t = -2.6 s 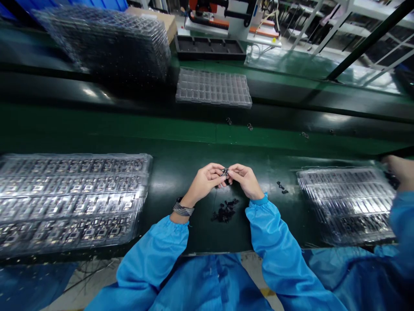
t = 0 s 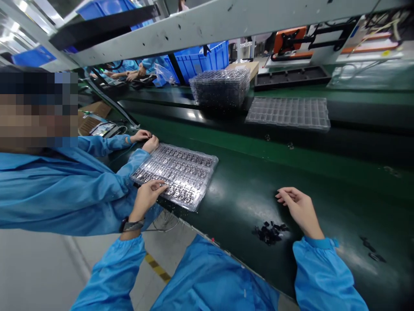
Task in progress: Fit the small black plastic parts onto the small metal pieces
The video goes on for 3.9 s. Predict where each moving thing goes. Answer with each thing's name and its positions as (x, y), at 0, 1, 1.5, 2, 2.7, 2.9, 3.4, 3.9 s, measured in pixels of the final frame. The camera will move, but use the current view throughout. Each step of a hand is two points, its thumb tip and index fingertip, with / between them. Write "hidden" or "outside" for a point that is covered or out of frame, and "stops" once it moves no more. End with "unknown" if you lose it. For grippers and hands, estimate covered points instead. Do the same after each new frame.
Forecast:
small metal piece: (290, 145) (282, 141) (278, 139) (264, 167) (256, 167) (263, 165) (268, 170) (274, 177)
left hand: (170, 185)/(165, 185) (286, 143)/(279, 144) (274, 145)/(272, 141) (267, 170)/(265, 164) (264, 169)/(262, 164) (267, 172)/(266, 165) (272, 176)/(271, 167) (275, 182)/(274, 173)
right hand: (279, 190)/(279, 193) (262, 221)/(266, 222) (267, 207)/(272, 206) (271, 200)/(273, 199) (269, 182)/(269, 182) (274, 180)/(275, 179) (281, 182)/(282, 179) (278, 182)/(280, 179)

